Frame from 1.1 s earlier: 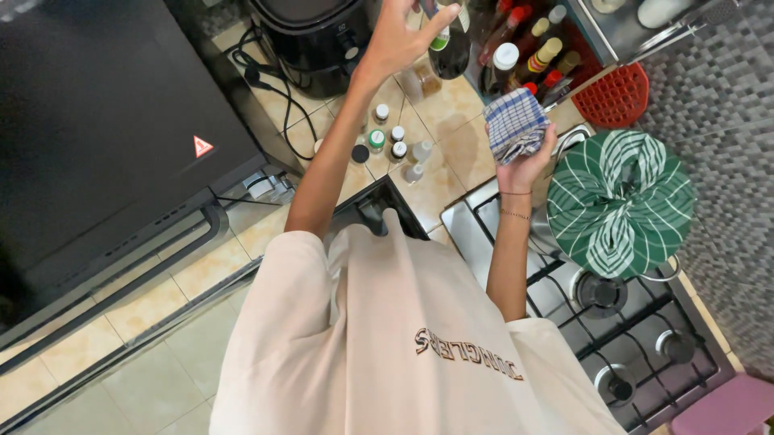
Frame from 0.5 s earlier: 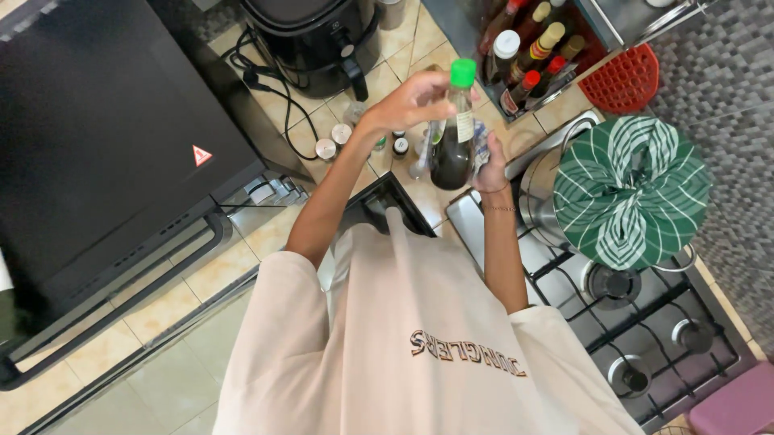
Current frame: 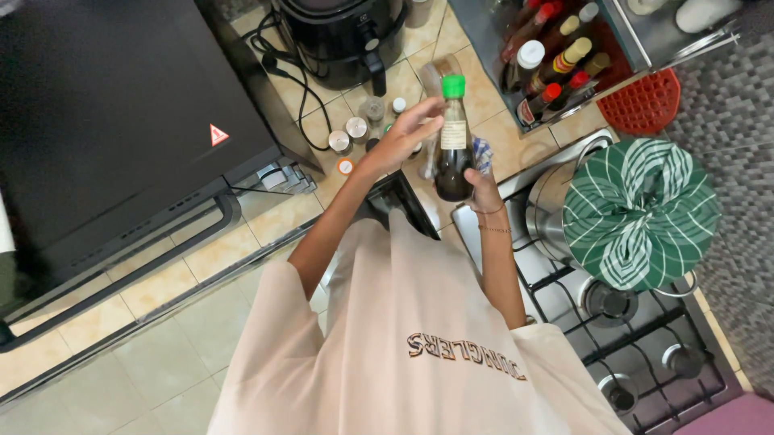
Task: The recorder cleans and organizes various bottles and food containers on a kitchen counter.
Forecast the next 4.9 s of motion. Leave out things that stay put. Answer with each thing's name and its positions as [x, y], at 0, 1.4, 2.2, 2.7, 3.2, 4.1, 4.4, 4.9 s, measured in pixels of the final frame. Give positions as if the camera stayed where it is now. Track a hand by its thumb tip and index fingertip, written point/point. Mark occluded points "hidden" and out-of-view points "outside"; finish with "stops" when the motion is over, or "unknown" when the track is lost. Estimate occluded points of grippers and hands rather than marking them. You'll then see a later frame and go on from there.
dark sauce bottle with green cap: [453, 143] [411, 127] [436, 162] [441, 204] [468, 169] [472, 161] [472, 161] [458, 168]
blue and white checked cloth: [480, 155] [424, 146] [478, 133] [470, 177] [489, 154] [482, 156] [485, 158] [532, 178]
clear plastic jar of brown food: [439, 74] [439, 74] [439, 74] [439, 74] [439, 74] [439, 74] [439, 74] [457, 74]
left hand: [444, 130]/[462, 106] [402, 165]/[389, 103] [423, 195]/[419, 128] [417, 211]/[432, 200] [458, 195]/[444, 151] [413, 148]/[418, 141] [455, 105]/[453, 90] [458, 100]/[448, 56]
right hand: [475, 172]/[443, 147] [415, 163]/[437, 115] [526, 131]/[499, 100] [520, 163]/[466, 171] [473, 156]/[505, 134] [465, 151]/[485, 138] [468, 152]/[488, 141] [515, 175]/[546, 166]

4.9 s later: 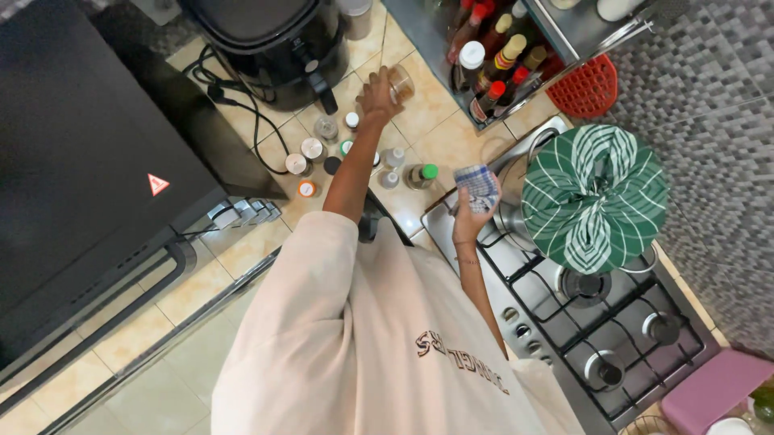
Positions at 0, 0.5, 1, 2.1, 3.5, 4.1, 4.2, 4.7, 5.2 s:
blue and white checked cloth: [478, 188] [491, 162] [430, 150] [399, 176] [387, 180] [374, 188] [379, 186] [369, 185] [384, 180]
clear plastic jar of brown food: [394, 86] [408, 103] [368, 171] [345, 178] [331, 176] [333, 175] [328, 179] [321, 170] [302, 161]
left hand: [403, 110]/[385, 67] [400, 125]/[415, 71] [367, 165]/[395, 156] [375, 196]/[341, 137] [355, 193]/[318, 151] [353, 197]/[326, 153] [360, 198]/[321, 150] [350, 213]/[304, 162] [355, 173]/[280, 155]
right hand: [461, 187]/[490, 174] [494, 165]/[511, 143] [404, 164]/[426, 119] [373, 180]/[414, 149] [339, 207]/[380, 167] [331, 202]/[364, 176] [335, 207]/[367, 175] [350, 207]/[363, 182] [407, 181]/[394, 144]

